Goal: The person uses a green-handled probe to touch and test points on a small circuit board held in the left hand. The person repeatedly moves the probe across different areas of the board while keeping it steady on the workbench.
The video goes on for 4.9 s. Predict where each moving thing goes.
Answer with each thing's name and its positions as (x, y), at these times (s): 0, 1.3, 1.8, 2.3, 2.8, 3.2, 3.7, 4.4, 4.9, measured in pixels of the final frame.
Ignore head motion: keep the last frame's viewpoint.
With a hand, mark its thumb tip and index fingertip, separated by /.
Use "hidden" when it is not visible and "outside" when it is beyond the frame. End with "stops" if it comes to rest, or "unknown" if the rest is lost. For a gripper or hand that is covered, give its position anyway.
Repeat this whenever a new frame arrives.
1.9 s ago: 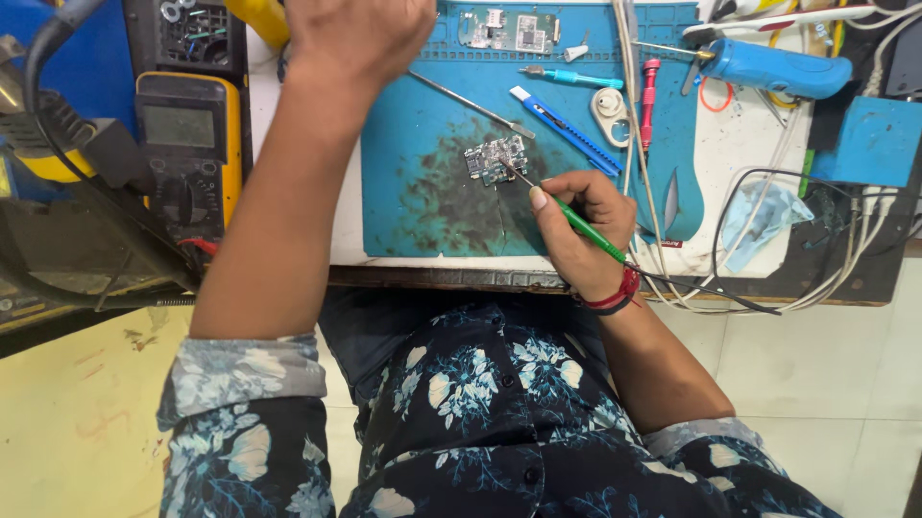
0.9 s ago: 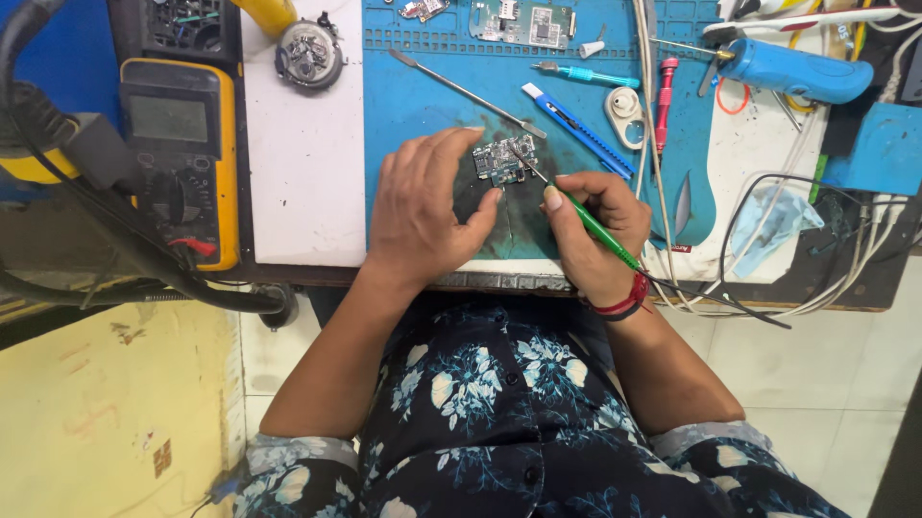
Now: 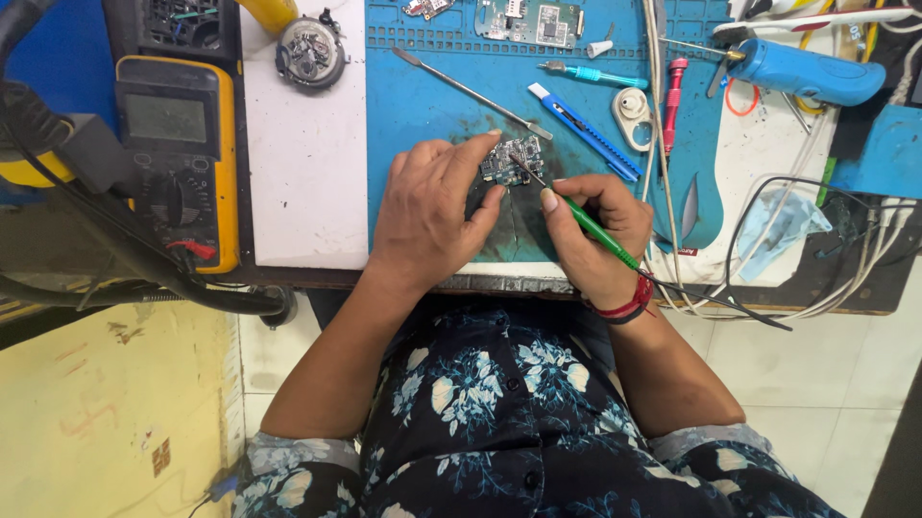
small circuit board: (513, 160) (514, 160) (514, 160) (514, 160) (497, 161) stops
green-handled probe: (583, 220) (578, 217) (581, 217) (595, 214) (572, 197) (592, 215) (582, 220) stops
right hand: (550, 194)/(561, 187) (547, 192)/(557, 180) (548, 192)/(556, 180) (557, 185)/(561, 164) (549, 196)/(565, 154) (563, 195)/(569, 177) (549, 197)/(560, 192) stops

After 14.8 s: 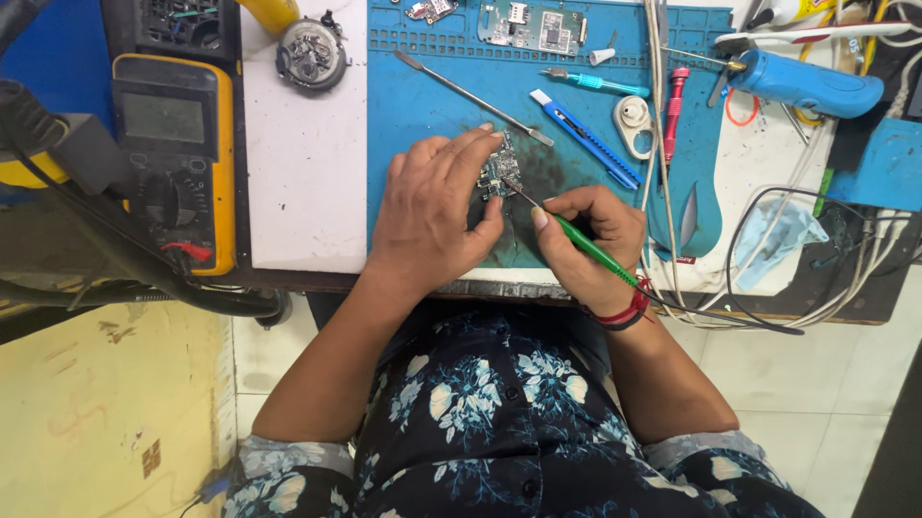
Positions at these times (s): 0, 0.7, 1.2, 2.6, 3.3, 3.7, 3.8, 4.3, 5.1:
green-handled probe: (578, 239) (577, 240) (577, 238) (595, 229) (580, 235) stops
right hand: (541, 213)/(552, 210) (542, 212)/(553, 208) (543, 213)/(554, 208) (563, 199)/(577, 188) (544, 209)/(558, 203) stops

